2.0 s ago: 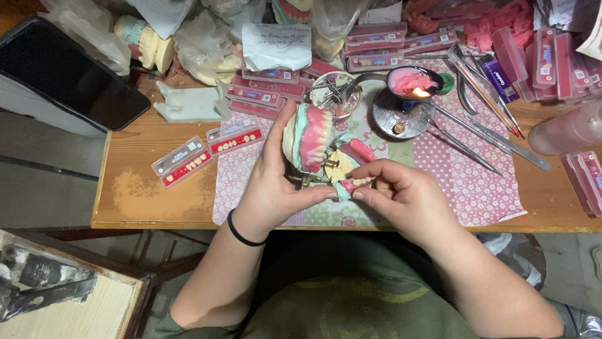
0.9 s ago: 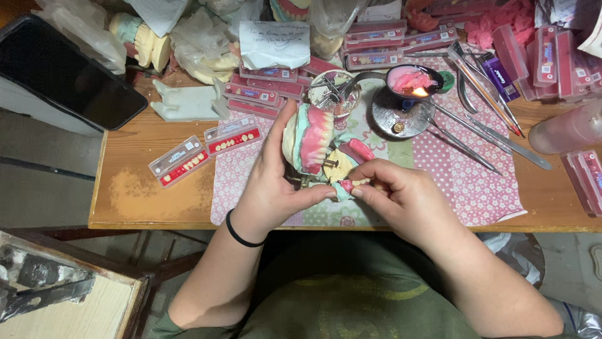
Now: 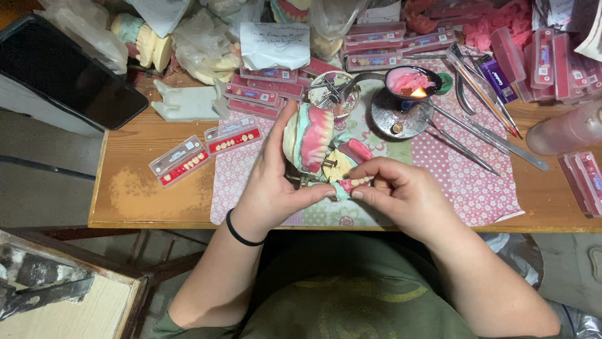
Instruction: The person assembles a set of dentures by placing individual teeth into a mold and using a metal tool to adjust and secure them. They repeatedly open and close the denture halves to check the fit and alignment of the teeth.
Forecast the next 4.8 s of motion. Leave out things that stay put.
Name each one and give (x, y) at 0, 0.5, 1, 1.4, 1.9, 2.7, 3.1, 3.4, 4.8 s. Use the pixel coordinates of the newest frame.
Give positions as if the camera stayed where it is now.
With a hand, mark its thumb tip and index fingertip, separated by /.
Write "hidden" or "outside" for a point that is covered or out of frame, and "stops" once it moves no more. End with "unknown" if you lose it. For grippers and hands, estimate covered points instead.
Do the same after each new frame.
hinged articulator with wax dentures: (325, 160) (325, 160) (325, 160) (324, 160) (323, 159) (328, 161) (328, 161) (328, 161) (337, 204)
round metal alcohol burner: (400, 114) (400, 114) (400, 114) (400, 114) (400, 114) (400, 117) (402, 130) (402, 136) (402, 136)
metal wax spatula: (464, 149) (464, 149) (464, 149) (464, 149) (464, 149) (464, 149) (464, 149) (464, 149) (513, 160)
left hand: (333, 192)/(288, 107) (334, 192)/(288, 106) (334, 193)/(288, 107) (334, 192)/(289, 106) (331, 189)/(286, 106) (329, 161)/(282, 92) (329, 154)/(286, 97) (317, 143)/(287, 101) (353, 177)/(362, 129)
right hand: (353, 193)/(352, 180) (353, 190)/(353, 183) (353, 191)/(353, 182) (352, 191)/(352, 183) (358, 196)/(358, 156) (396, 153)/(421, 89) (396, 168)/(414, 99) (435, 174)/(466, 106) (479, 150)/(486, 130)

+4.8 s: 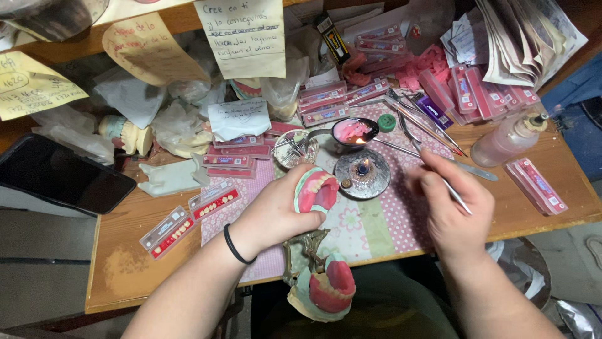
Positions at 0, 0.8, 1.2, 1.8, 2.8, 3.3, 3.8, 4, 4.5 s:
metal wax spatula: (442, 181) (415, 178) (407, 181) (374, 218) (363, 221) (355, 219) (348, 235) (345, 243) (344, 245)
right hand: (422, 175)/(424, 157) (426, 175)/(409, 174) (421, 180)/(402, 171) (389, 220)/(374, 214) (371, 216)/(355, 218) (370, 216)/(353, 215) (356, 232)/(339, 230) (351, 239)/(334, 234) (346, 246)/(333, 240)

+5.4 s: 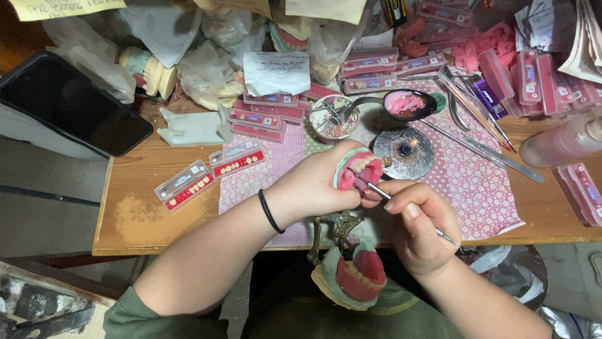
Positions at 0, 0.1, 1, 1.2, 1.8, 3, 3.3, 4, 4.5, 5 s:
metal wax spatula: (403, 206) (402, 206) (399, 218) (396, 223) (398, 189) (348, 176) (481, 80) (468, 81) (480, 69) (474, 80)
left hand: (358, 197)/(370, 153) (357, 196)/(371, 153) (358, 200)/(374, 155) (357, 200)/(369, 156) (363, 216)/(366, 160) (362, 206)/(361, 170) (360, 208)/(362, 153) (360, 202)/(362, 158) (363, 215)/(360, 153) (360, 218)/(362, 156)
right hand: (404, 209)/(385, 214) (405, 211)/(386, 214) (399, 221)/(379, 223) (392, 227)/(375, 225) (376, 201)/(379, 187) (337, 176)/(342, 179) (431, 111)/(465, 105) (431, 90)/(457, 84) (446, 83)/(471, 73) (439, 90)/(465, 82)

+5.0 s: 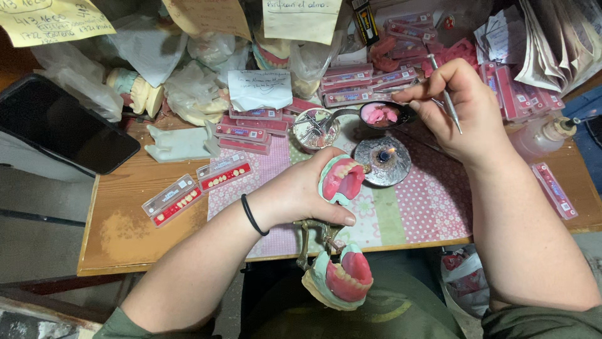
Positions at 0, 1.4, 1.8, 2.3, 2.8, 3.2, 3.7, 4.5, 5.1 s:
metal wax spatula: (444, 90) (438, 178) (436, 177) (436, 180) (438, 181) (436, 182) (436, 181) (437, 180) (385, 210)
left hand: (349, 223)/(348, 165) (341, 218)/(347, 176) (343, 217)/(349, 186) (343, 216)/(350, 183) (344, 215)/(348, 184) (344, 216)/(347, 184) (343, 215)/(347, 183) (343, 215)/(348, 183) (343, 215)/(360, 187)
right hand: (414, 100)/(437, 93) (445, 173)/(425, 164) (443, 171)/(433, 169) (446, 182)/(430, 172) (448, 183)/(433, 172) (441, 182)/(431, 172) (443, 181)/(431, 172) (442, 181)/(431, 172) (396, 222)/(378, 211)

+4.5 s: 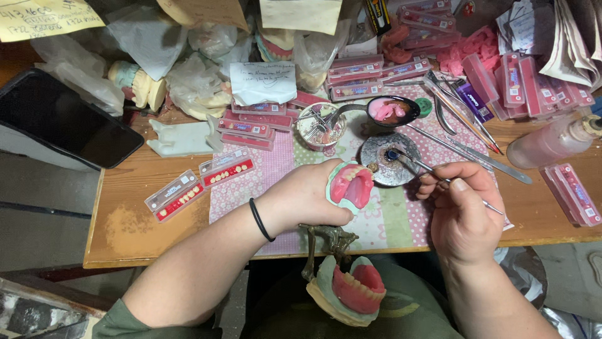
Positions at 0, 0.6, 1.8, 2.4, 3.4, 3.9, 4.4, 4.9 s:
metal wax spatula: (448, 182) (388, 213) (441, 194) (456, 137) (393, 226) (399, 227) (472, 147) (499, 145)
left hand: (347, 215)/(353, 182) (346, 216)/(365, 187) (347, 216)/(357, 181) (344, 216)/(344, 188) (344, 215)/(350, 188) (343, 218)/(359, 189) (347, 219)/(347, 187) (344, 215)/(349, 186)
right hand: (454, 182)/(442, 172) (401, 226)/(383, 214) (446, 194)/(439, 180) (474, 129)/(460, 129) (404, 236)/(391, 222) (411, 239)/(396, 226) (482, 145)/(477, 138) (503, 160)/(487, 139)

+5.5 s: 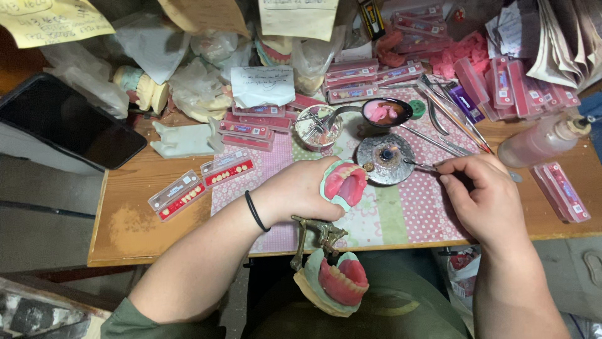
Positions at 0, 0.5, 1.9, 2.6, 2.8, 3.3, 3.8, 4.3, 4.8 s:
hinged articulator with wax dentures: (327, 234) (321, 241) (204, 237) (208, 229) (210, 229) (208, 230) (234, 247) (304, 244) (308, 240)
metal wax spatula: (433, 169) (449, 176) stops
small artificial tooth: hidden hidden hidden hidden hidden hidden (325, 206) (383, 199) (342, 205)
left hand: (338, 212)/(342, 183) (330, 221)/(332, 193) (202, 215)/(201, 168) (208, 208)/(204, 169) (211, 208)/(207, 168) (207, 210)/(202, 171) (238, 226)/(257, 177) (325, 233)/(352, 208) (328, 227)/(337, 202)
right hand: (445, 176)/(443, 172) (480, 192)/(467, 192) (232, 174)/(236, 172) (229, 186)/(225, 184) (236, 184)/(232, 171) (230, 184)/(227, 172) (329, 207)/(332, 207) (388, 205)/(395, 195) (347, 209)/(347, 201)

